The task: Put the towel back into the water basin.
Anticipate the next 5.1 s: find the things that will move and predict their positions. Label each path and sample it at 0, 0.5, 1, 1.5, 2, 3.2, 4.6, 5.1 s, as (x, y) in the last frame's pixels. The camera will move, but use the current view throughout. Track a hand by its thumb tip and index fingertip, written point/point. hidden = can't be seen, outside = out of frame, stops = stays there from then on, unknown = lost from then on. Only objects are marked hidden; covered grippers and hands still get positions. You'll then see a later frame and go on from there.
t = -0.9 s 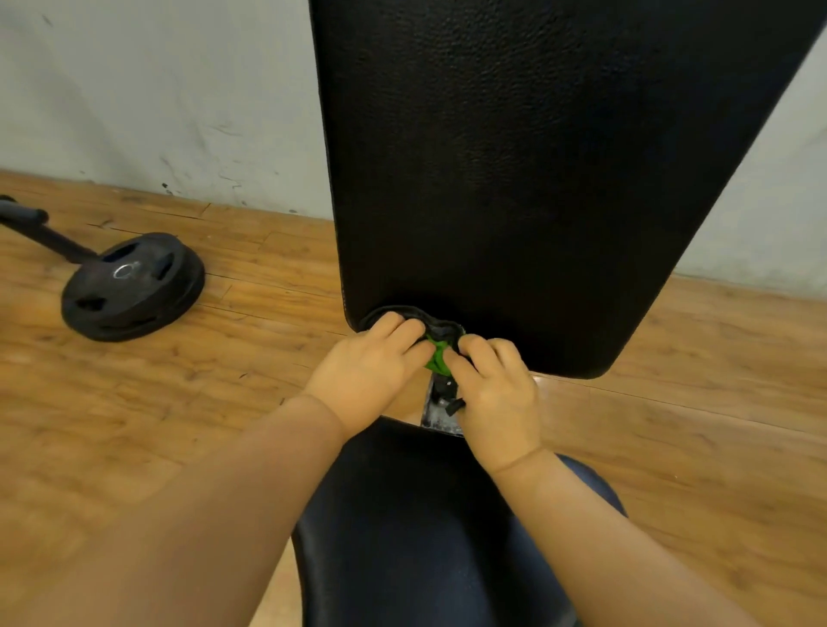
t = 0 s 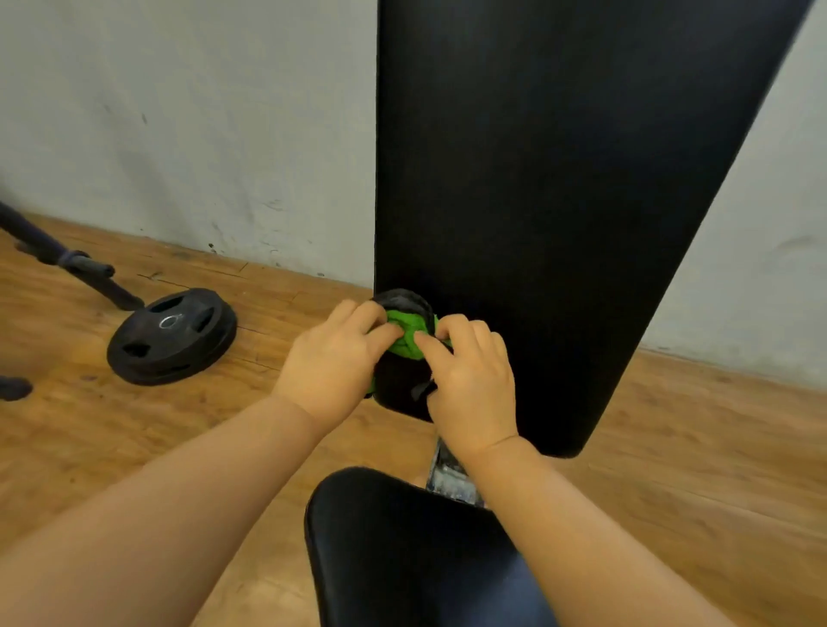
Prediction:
green towel with black trim: (407, 331) outside hidden hidden hidden hidden hidden hidden
right hand: (442, 355)/(424, 340) (211, 76)/outside unknown

